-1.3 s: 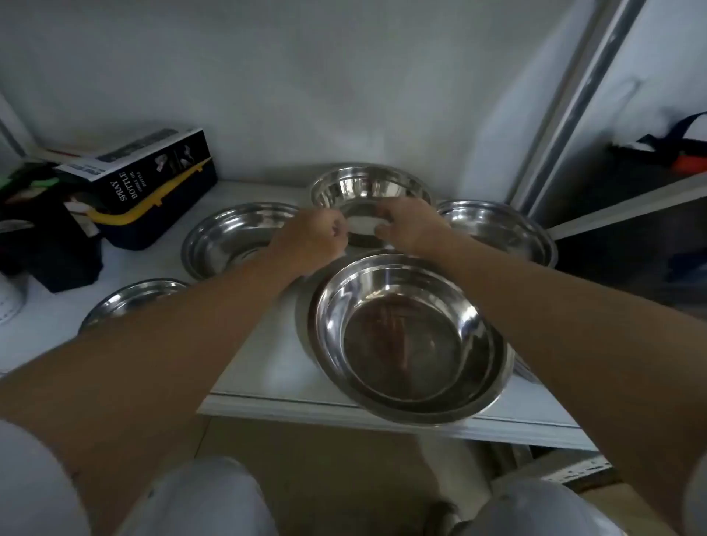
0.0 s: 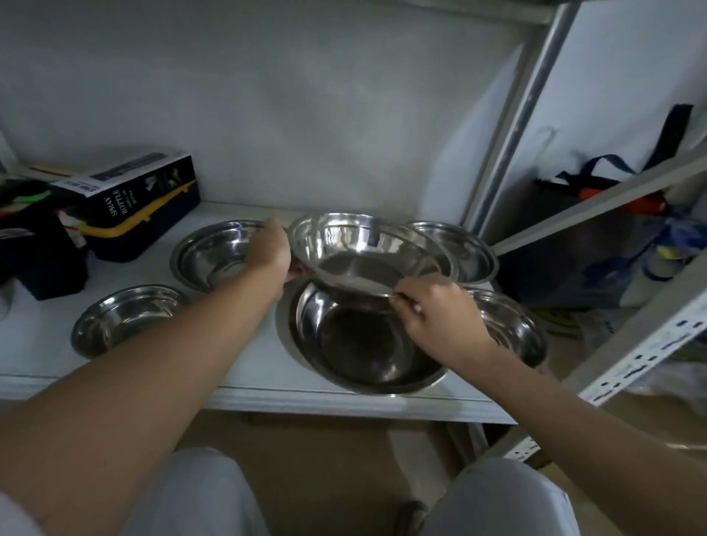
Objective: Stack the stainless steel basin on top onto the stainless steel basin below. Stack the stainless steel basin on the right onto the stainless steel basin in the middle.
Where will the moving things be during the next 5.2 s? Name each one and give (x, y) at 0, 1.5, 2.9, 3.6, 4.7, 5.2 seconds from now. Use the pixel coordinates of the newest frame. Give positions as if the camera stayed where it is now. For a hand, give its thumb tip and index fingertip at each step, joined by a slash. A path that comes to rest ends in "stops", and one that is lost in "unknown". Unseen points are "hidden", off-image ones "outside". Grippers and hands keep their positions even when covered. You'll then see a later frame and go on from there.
large steel basin: (371, 257) (368, 319) (373, 324) stops
medium steel basin: (224, 256) (224, 256) (273, 253) (266, 271) (273, 257) (311, 230)
medium steel basin with white label: (455, 252) (455, 252) (445, 249) (272, 226) (272, 247) (310, 224)
left hand: (280, 224)/(302, 237) (296, 294)/(290, 308) (292, 278)/(295, 296) (233, 228)/(207, 227) (242, 271)/(233, 259) (254, 239)/(256, 231)
right hand: (397, 299)/(397, 302) (413, 314)/(406, 286) (414, 255)/(412, 246) (286, 254)/(271, 243) (324, 247)/(330, 242) (366, 203)/(371, 212)

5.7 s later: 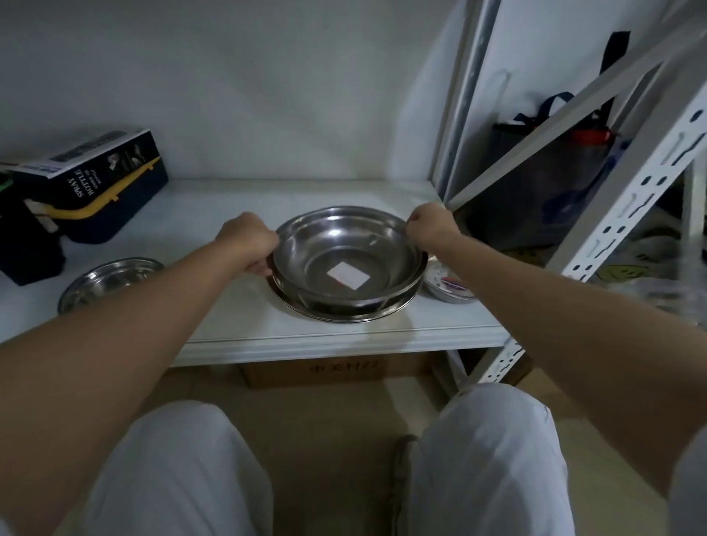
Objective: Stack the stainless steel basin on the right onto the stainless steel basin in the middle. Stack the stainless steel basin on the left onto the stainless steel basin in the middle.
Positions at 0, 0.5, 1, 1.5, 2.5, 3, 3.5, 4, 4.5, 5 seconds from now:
medium steel basin with white label: (347, 256) (346, 267) (329, 266) (304, 267) stops
small steel basin with red and blue sticker: (451, 281) (451, 281) (451, 281) (451, 281) (455, 263) (379, 191) (257, 221) (291, 250) (296, 262) (296, 262)
small plain steel basin: (110, 286) (110, 286) (110, 286) (110, 286) (110, 286) (110, 286) (110, 286) (110, 286) (118, 293) (172, 218)
largest steel basin: (346, 290) (346, 290) (331, 271) (306, 268) stops
left hand: (270, 250)/(272, 256) (279, 257)/(273, 264) (261, 256)/(259, 243) (249, 242)/(240, 225) (272, 241)/(263, 231) (270, 230)/(271, 230) (238, 227)/(233, 220) (208, 224)/(215, 235) (163, 291)/(159, 283) (172, 220)/(183, 213)
right hand: (412, 228)/(407, 230) (410, 242)/(405, 240) (392, 238)/(385, 230) (410, 223)/(410, 210) (401, 255)/(415, 268) (360, 220)/(352, 206) (250, 239)/(259, 216) (338, 232)/(329, 228) (326, 235)/(325, 229) (220, 187)/(229, 207)

